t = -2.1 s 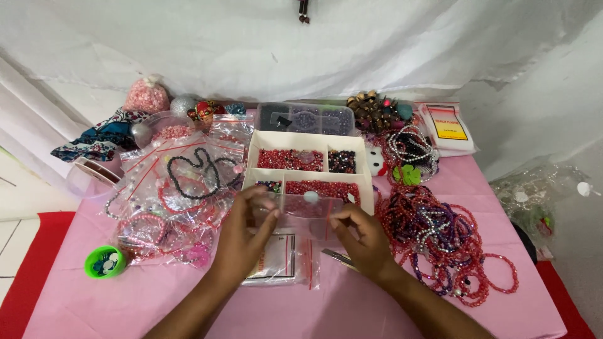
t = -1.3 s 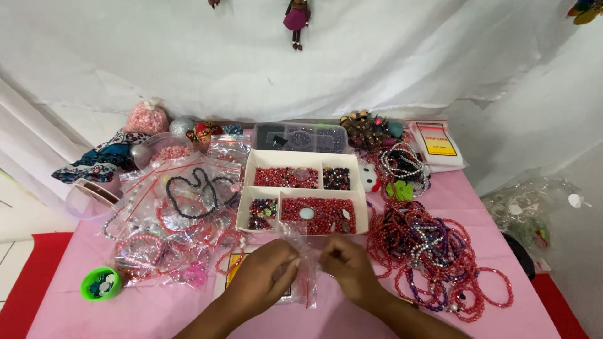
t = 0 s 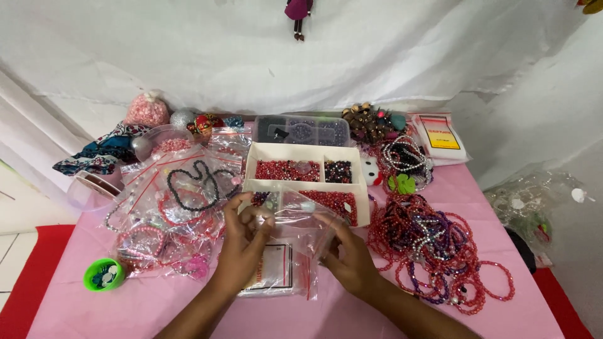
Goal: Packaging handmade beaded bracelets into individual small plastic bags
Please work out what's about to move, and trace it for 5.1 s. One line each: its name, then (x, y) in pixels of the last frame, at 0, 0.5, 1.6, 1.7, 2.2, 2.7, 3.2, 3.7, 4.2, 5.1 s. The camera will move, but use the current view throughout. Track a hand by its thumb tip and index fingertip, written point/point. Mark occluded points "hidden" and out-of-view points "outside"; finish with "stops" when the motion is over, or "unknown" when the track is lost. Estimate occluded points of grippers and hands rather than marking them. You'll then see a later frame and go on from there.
small clear zip bag: (296, 224) (295, 227) (296, 224) (297, 224) (303, 228) (299, 229) (303, 232) (301, 238) (261, 296) (261, 296)
red beaded bracelet: hidden hidden hidden hidden hidden hidden (460, 221) (420, 212) (317, 244) (293, 247)
cream and black utility knife: (401, 275) (401, 275) (401, 275) (401, 275) (401, 275) (401, 275) (401, 275) (401, 275) (401, 275) (345, 273)
bunch of silver and purple bracelets: (427, 232) (427, 232) (413, 228) (415, 224) (459, 199) (417, 224) stops
left hand: (269, 223)/(252, 197) (250, 226)/(242, 205) (280, 235)/(282, 233) (280, 235)/(281, 234) (283, 237)/(285, 235) (282, 238)/(282, 238) (285, 238)/(284, 241) (290, 246)/(271, 215) (297, 251)/(294, 222) (293, 241)/(297, 240)
right hand: (312, 253)/(315, 217) (309, 259)/(316, 222) (420, 244)/(417, 212) (423, 227)/(420, 214) (475, 204)/(464, 193) (449, 240)/(447, 235) (470, 212)/(460, 209) (438, 197)/(436, 185) (323, 238)/(322, 233) (364, 285)/(364, 255)

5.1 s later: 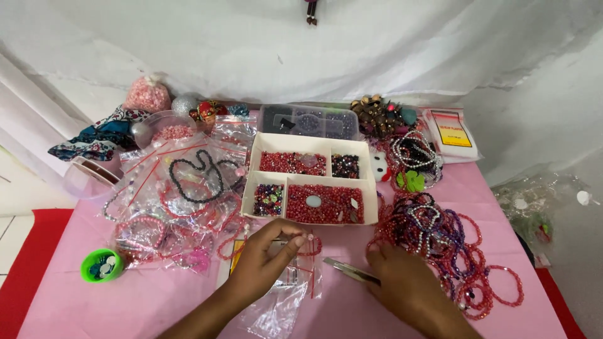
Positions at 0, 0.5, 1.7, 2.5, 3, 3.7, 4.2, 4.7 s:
red beaded bracelet: (301, 245) (298, 236) (300, 255) (292, 251) stops
cream and black utility knife: (352, 272) (373, 264) (336, 258) (338, 264) (335, 270) stops
left hand: (302, 239)/(305, 237) (295, 233)/(299, 233) (312, 253)/(313, 245) (299, 247)/(302, 246) (299, 250)/(301, 248) (299, 251)/(300, 251) (299, 251)/(301, 250) (300, 250)/(304, 245)
right hand: (370, 284)/(370, 253) (365, 265)/(365, 257) (319, 259)/(320, 256) (328, 261)/(325, 256) (324, 267)/(324, 262) (322, 267)/(324, 266) (322, 266)/(324, 265) (321, 264)/(331, 273)

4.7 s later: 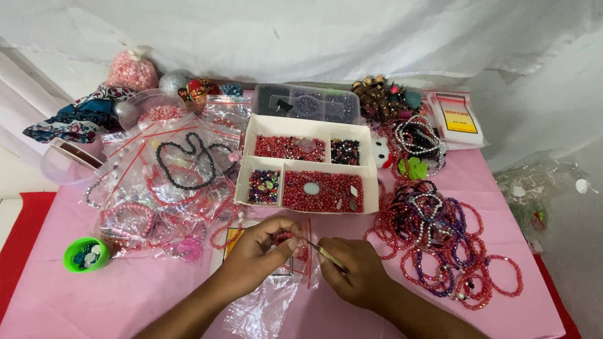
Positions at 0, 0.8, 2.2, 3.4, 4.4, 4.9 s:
small clear zip bag: (261, 307) (261, 307) (261, 307) (263, 294) (279, 275) (279, 275)
red beaded bracelet: (287, 242) (302, 243) (306, 241) (276, 207) (297, 231) (297, 232)
cream and black utility knife: (331, 258) (340, 245) (337, 250) (325, 276) (339, 243) (334, 259)
left hand: (298, 241)/(303, 235) (303, 245)/(307, 236) (313, 252)/(317, 243) (283, 219)/(282, 213) (300, 237)/(304, 236) (301, 242)/(311, 231)
right hand: (320, 255)/(330, 264) (318, 251)/(320, 233) (323, 239)/(316, 223) (309, 301)/(282, 248) (330, 247)/(327, 249) (322, 256)/(330, 266)

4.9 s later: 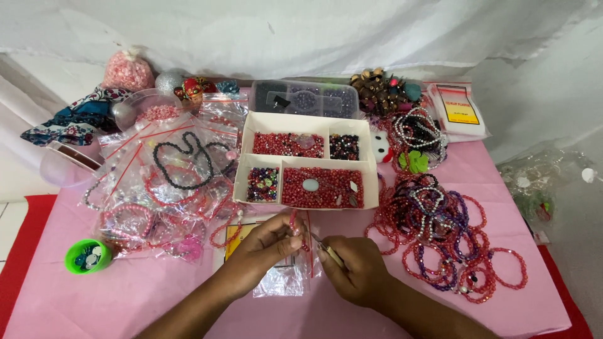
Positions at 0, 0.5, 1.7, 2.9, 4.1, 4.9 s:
red beaded bracelet: (296, 230) (295, 228) (296, 229) (293, 227) (296, 230) (285, 218)
cream and black utility knife: (334, 256) (332, 261) (328, 258) (330, 258) (330, 259) (330, 242)
left hand: (300, 240)/(311, 228) (298, 241)/(305, 235) (302, 245)/(305, 240) (300, 242)/(309, 233) (301, 247)/(304, 241) (283, 225)/(294, 215)
right hand: (322, 254)/(330, 263) (319, 256)/(318, 254) (318, 255)/(320, 257) (318, 254)/(331, 265) (319, 255)/(323, 260) (324, 243)/(331, 239)

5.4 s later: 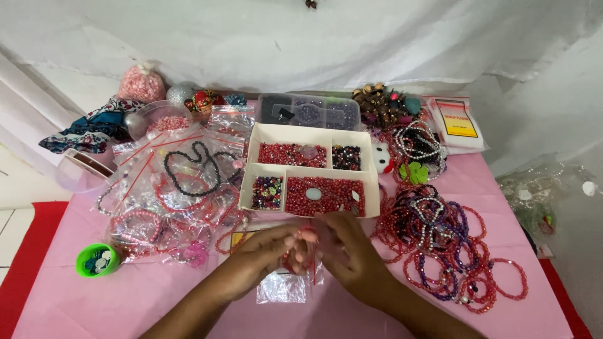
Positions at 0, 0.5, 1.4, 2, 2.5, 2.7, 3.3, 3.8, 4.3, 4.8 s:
small clear zip bag: (282, 281) (290, 278) (293, 248) (312, 250) (300, 251) (301, 251) (301, 256) (300, 264) (301, 242) (302, 246)
red beaded bracelet: (301, 249) (362, 212) (331, 254) (336, 236) (326, 237) (324, 244) (319, 248) (316, 247) (326, 218) (321, 231)
cream and black utility knife: (355, 272) (390, 306) stops
left hand: (291, 241)/(314, 237) (313, 284)/(323, 262) (280, 225)/(284, 223) (310, 252)/(324, 233) (303, 254)/(289, 250) (303, 250)/(297, 248) (307, 257)/(300, 250) (311, 256)/(314, 249) (302, 237)/(306, 232) (303, 242)/(310, 231)
right hand: (320, 250)/(316, 220) (372, 215)/(357, 201) (317, 252)/(306, 241) (334, 230)/(321, 235) (330, 232)/(326, 238) (328, 241)/(322, 244) (320, 250)/(316, 250) (315, 253)/(315, 249) (346, 220)/(339, 211) (335, 229)/(332, 222)

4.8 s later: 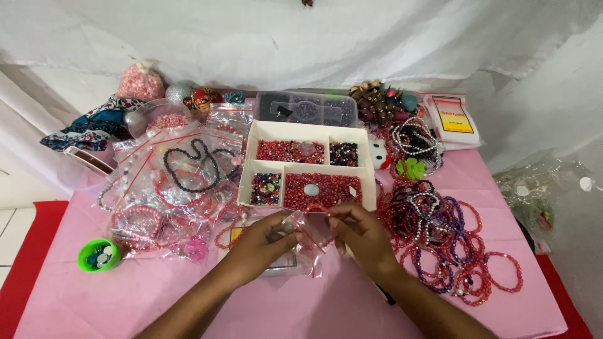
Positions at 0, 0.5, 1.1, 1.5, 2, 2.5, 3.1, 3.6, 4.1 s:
small clear zip bag: (300, 240) (297, 255) (297, 260) (301, 264) (296, 265) (309, 241) (304, 248) stops
red beaded bracelet: (318, 226) (313, 236) (311, 237) (309, 240) (300, 245) (311, 233) (306, 242) (292, 250) (299, 257)
left hand: (301, 236)/(308, 226) (303, 239)/(309, 224) (304, 237)/(308, 226) (304, 241)/(310, 226) (305, 240)/(307, 225) (297, 226)/(312, 223) (296, 223)/(313, 224) (290, 216)/(306, 207) (296, 226)/(307, 215)
right hand: (332, 223)/(329, 217) (332, 227)/(317, 220) (323, 231)/(311, 212) (324, 227)/(319, 224) (317, 235)/(315, 228) (333, 220)/(323, 212) (321, 230)/(312, 220) (319, 240)/(308, 218) (319, 233)/(311, 228)

